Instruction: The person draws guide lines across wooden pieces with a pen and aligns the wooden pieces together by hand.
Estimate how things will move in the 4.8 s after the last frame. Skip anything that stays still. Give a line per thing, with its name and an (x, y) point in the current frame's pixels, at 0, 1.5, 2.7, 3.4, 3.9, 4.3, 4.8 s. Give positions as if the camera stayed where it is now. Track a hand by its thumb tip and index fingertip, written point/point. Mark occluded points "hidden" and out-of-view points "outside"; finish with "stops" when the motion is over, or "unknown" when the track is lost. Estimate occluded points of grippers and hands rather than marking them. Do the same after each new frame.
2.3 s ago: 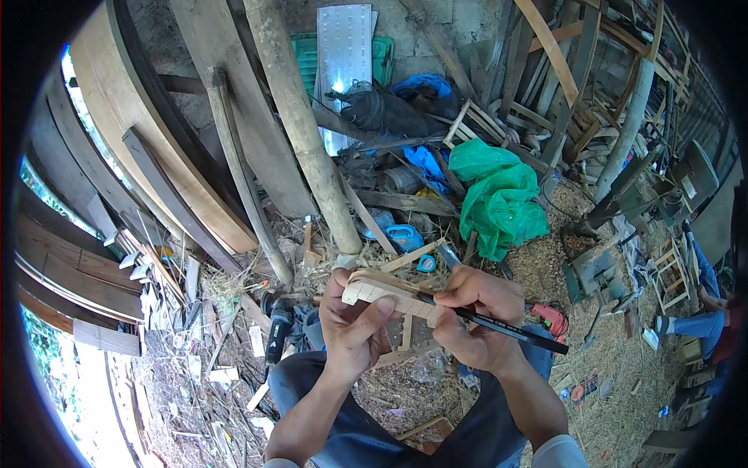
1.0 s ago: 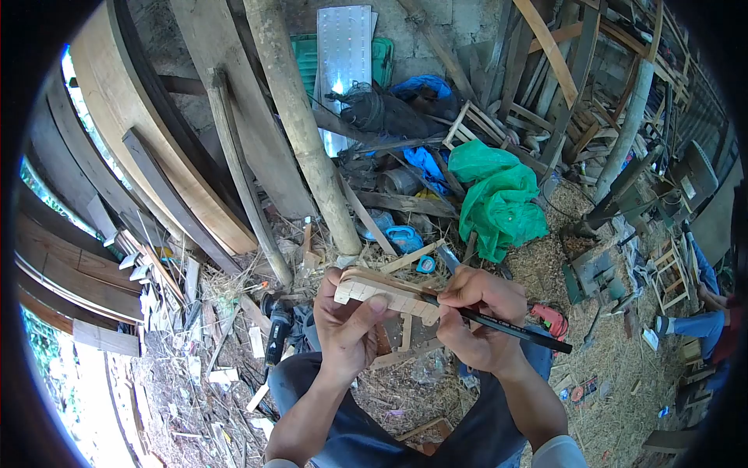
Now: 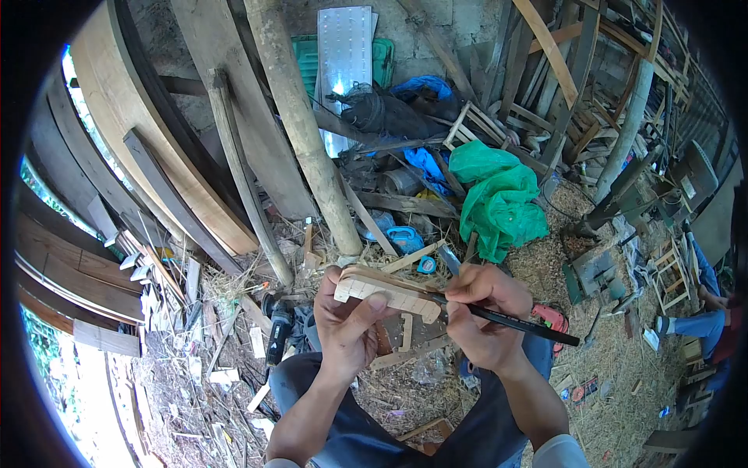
black pen: (507, 321) (524, 310) (504, 324) (502, 323) (510, 323) (507, 327) (506, 328)
left hand: (378, 296)/(354, 284) (366, 292)/(346, 278) (369, 299)/(343, 283) (368, 297)/(344, 285) (362, 292)/(344, 275) stops
right hand: (451, 307)/(459, 301) (462, 296)/(470, 281) (447, 313)/(453, 302) (444, 313)/(451, 303) (452, 311)/(462, 304) (449, 316)/(457, 307) (446, 314)/(457, 309)

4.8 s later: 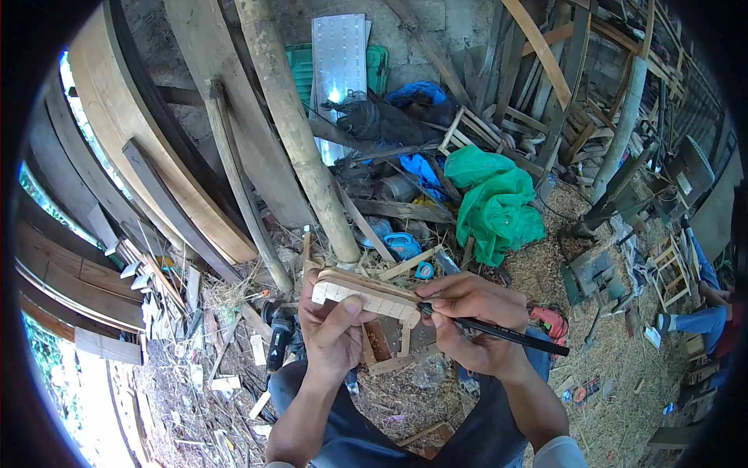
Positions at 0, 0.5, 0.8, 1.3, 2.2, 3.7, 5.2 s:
black pen: (494, 331) (496, 330) (496, 331) (495, 332) (489, 295) (489, 271) (488, 307)
pale notched wooden piece with guide lines: (367, 300) (367, 300) (367, 300) (366, 300) (361, 280) (391, 284) (384, 286)
tan wooden piece: (372, 284) (371, 284) (371, 285) (371, 284) (398, 268) (426, 268) (410, 277)
left hand: (352, 297)/(332, 278) (352, 299)/(331, 278) (351, 300)/(331, 279) (352, 298)/(330, 279) (347, 274)/(351, 254) (398, 280)/(397, 266) (400, 301)/(400, 271)
right hand: (435, 318)/(445, 313) (436, 319)/(445, 312) (437, 320)/(446, 313) (436, 321)/(444, 311) (438, 283)/(432, 271) (458, 265)/(452, 260) (432, 301)/(459, 244)

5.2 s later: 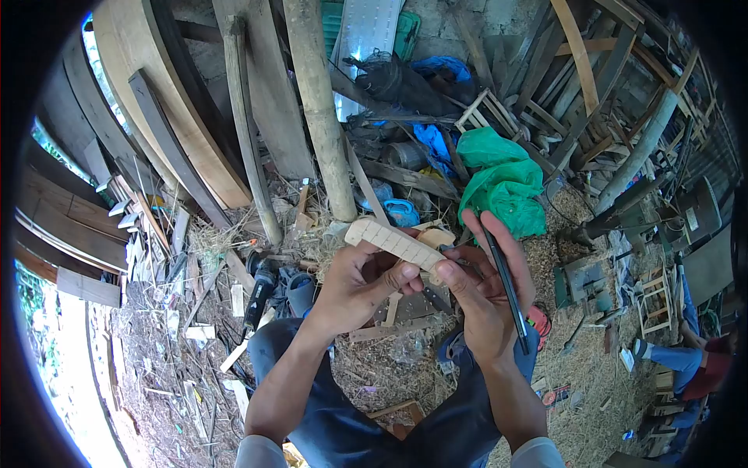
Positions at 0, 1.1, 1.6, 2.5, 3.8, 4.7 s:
black pen: (506, 287) (498, 290) (498, 293) (491, 295) hidden (510, 310)
tan wooden piece: (428, 240) (417, 244) (417, 246) (412, 245) (416, 245) (419, 254)
left hand: (412, 265)/(416, 232) (403, 265)/(409, 252) (400, 264)/(407, 250) (394, 262)/(407, 247) (394, 262)/(403, 249) (405, 266)/(406, 260)
right hand: (448, 270)/(485, 214) (438, 281)/(481, 220) (437, 284)/(478, 224) (431, 287)/(478, 222) unknown

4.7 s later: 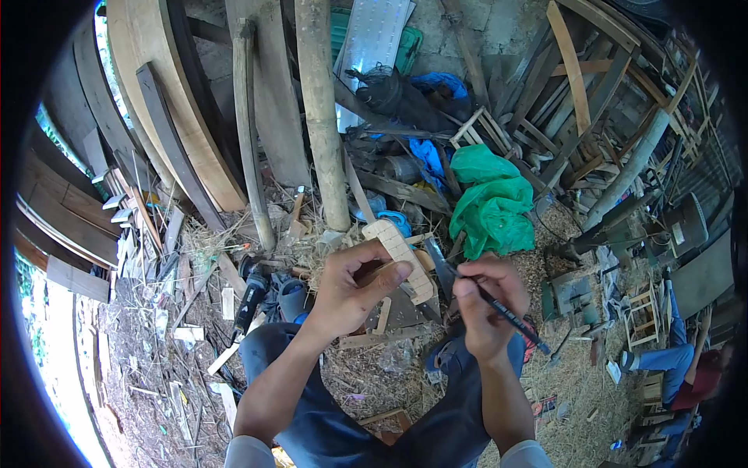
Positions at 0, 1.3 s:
black pen: (503, 310) (486, 324)
right hand: (462, 284)/(466, 267) (438, 287)/(445, 281)

